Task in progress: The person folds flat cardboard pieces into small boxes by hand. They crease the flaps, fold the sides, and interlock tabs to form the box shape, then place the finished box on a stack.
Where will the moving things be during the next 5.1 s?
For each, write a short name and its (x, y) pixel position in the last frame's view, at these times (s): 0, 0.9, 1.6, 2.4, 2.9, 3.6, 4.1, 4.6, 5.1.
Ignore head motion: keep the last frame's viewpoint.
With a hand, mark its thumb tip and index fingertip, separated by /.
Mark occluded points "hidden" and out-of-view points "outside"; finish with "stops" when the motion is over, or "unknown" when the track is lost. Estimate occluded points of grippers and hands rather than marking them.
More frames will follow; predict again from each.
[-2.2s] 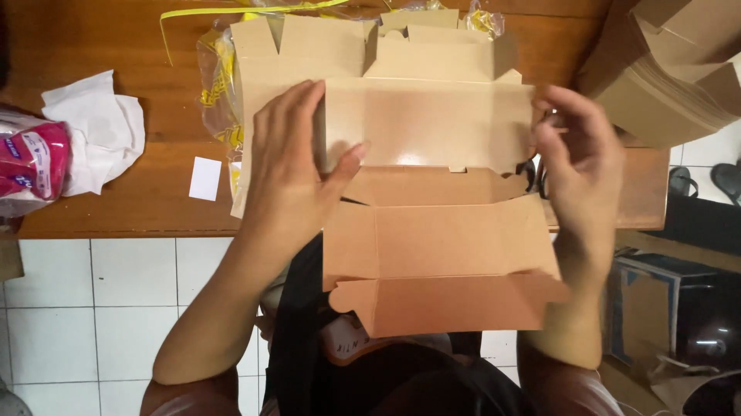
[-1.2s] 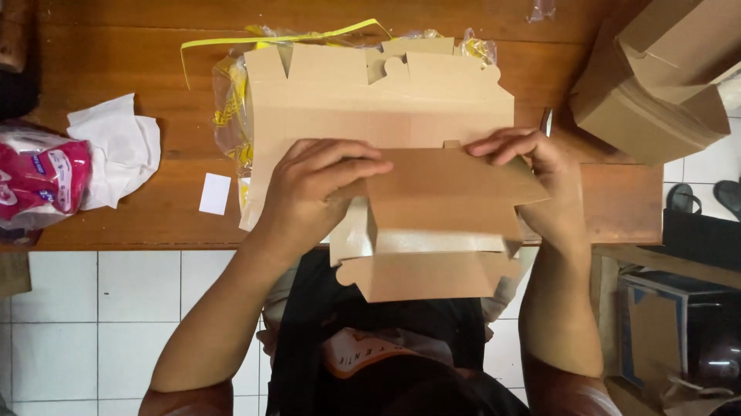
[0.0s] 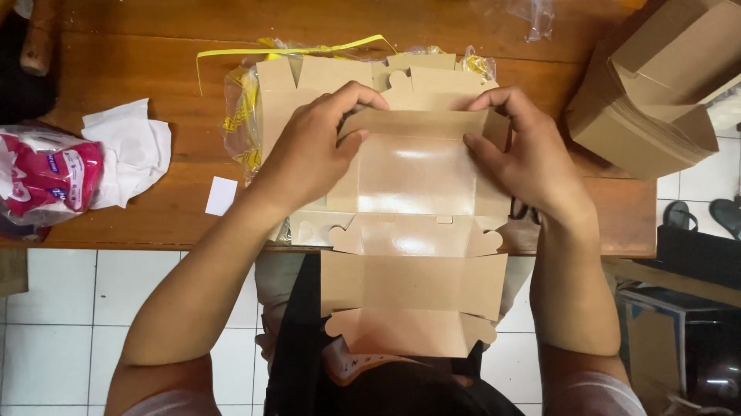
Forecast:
brown cardboard box blank: (415, 225) (411, 245) (412, 245) (412, 239) (412, 230) (421, 241) (426, 212) (409, 154) (434, 144)
left hand: (359, 133)/(380, 111) (403, 205)/(407, 152) (397, 200)/(373, 135) (374, 177)/(370, 146) (370, 172)/(365, 144) (351, 165)/(356, 156) (357, 179)/(342, 141) (308, 177)/(301, 154) (365, 156)/(371, 143)
right hand: (471, 141)/(476, 112) (460, 195)/(436, 148) (451, 180)/(449, 146) (454, 159)/(451, 139) (439, 168)/(442, 130) (484, 161)/(487, 150) (537, 131)/(541, 119) (536, 138)/(537, 119) (526, 144)/(552, 108)

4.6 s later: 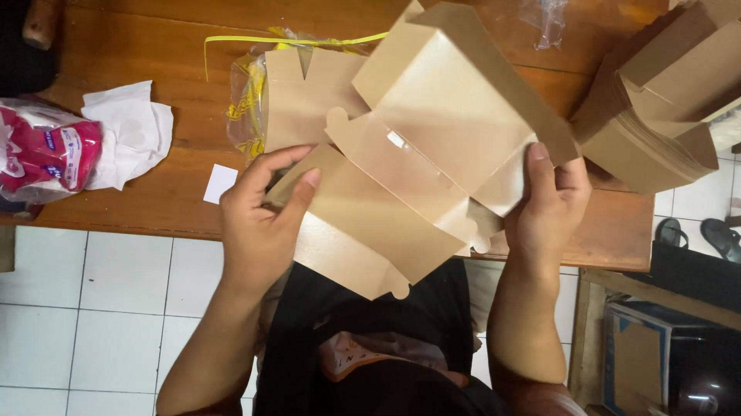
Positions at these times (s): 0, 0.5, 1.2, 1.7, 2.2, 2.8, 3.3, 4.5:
brown cardboard box blank: (415, 156) (441, 147) (433, 123) (372, 155) (407, 149) (436, 126) (437, 135) (416, 127)
left hand: (312, 172)/(307, 149) (373, 155)/(379, 142) (411, 198)/(415, 203) (408, 222)/(417, 221) (415, 217)/(411, 194) (426, 166)/(413, 190) (429, 176)/(415, 195) (409, 179)/(416, 177)
right hand: (542, 148)/(543, 129) (532, 153)/(559, 119) (533, 164)/(573, 116) (429, 209)/(453, 181) (468, 208)/(468, 218) (438, 195)/(432, 184) (447, 199)/(434, 186) (440, 187)/(424, 185)

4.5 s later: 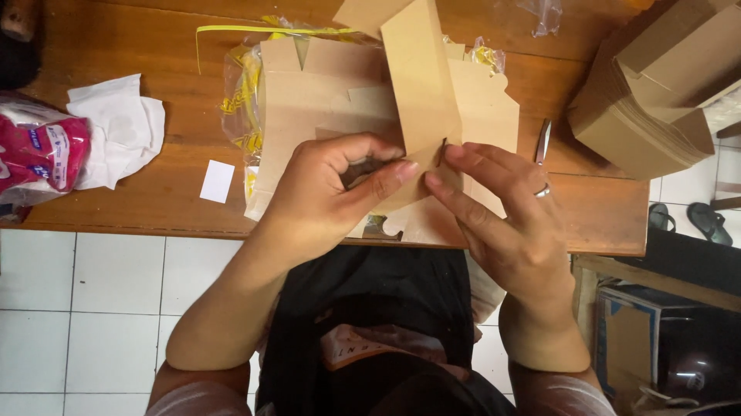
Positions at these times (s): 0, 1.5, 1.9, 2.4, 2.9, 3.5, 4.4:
brown cardboard box blank: (417, 116) (332, 125) (331, 129) (363, 132) (353, 133) (326, 147) (397, 107)
left hand: (411, 169)/(417, 168) (386, 174)/(410, 168) (373, 177)/(393, 162) (395, 205)/(420, 194) (443, 206)/(410, 156) (429, 196)/(406, 166) (433, 182)/(428, 179)
right hand: (442, 177)/(427, 175) (420, 200)/(437, 156) (441, 211)/(434, 184) (445, 224)/(446, 208) (445, 190)/(454, 188) (441, 181)/(457, 173) (440, 190)/(453, 182)

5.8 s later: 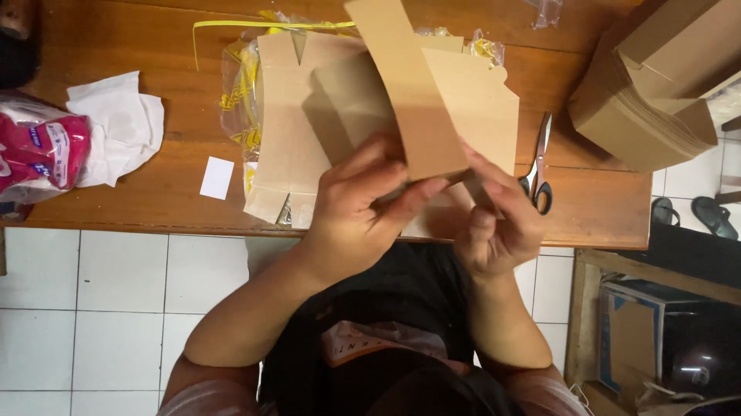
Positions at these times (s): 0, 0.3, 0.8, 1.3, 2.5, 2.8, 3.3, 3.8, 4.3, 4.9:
brown cardboard box blank: (394, 110) (404, 114) (398, 113) (398, 123) (398, 131) (397, 130) (393, 138) (381, 159) (375, 153) (457, 175)
left hand: (433, 182)/(426, 180) (447, 173)/(444, 174) (450, 182)/(465, 170) (470, 191)/(470, 183) (473, 197)/(472, 188) (474, 200)/(472, 189) (470, 203)/(457, 191) (471, 210)/(475, 172) (474, 202)/(475, 166) (450, 262)/(470, 243)
right hand: (487, 216)/(490, 185) (508, 205)/(520, 199) (542, 184)/(525, 167) (499, 185)/(507, 176) (507, 190)/(505, 188) (506, 189)/(502, 185) (497, 190)/(512, 189) (497, 201)/(498, 192) (485, 199)/(478, 185) (569, 166)/(577, 171)

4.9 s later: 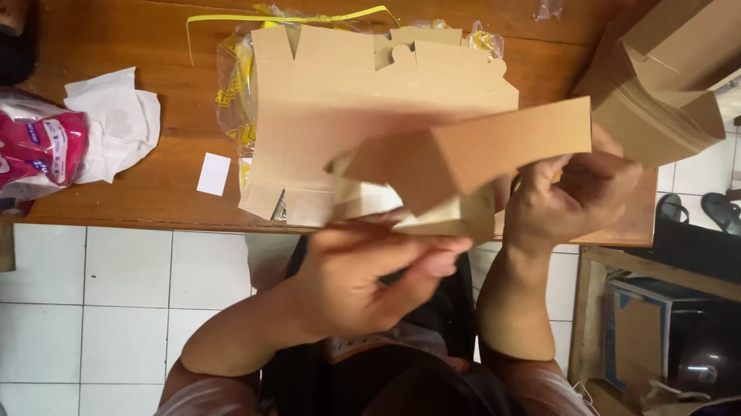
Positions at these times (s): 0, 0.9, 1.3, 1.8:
brown cardboard box blank: (452, 168) (434, 124) (432, 123) (468, 111)
left hand: (442, 256)/(462, 237) (361, 139)/(324, 92) (375, 135)/(331, 91) (383, 166)/(381, 142)
right hand: (569, 158)/(577, 162) (528, 118)/(573, 72) (494, 180)/(495, 174) (444, 167)/(462, 163)

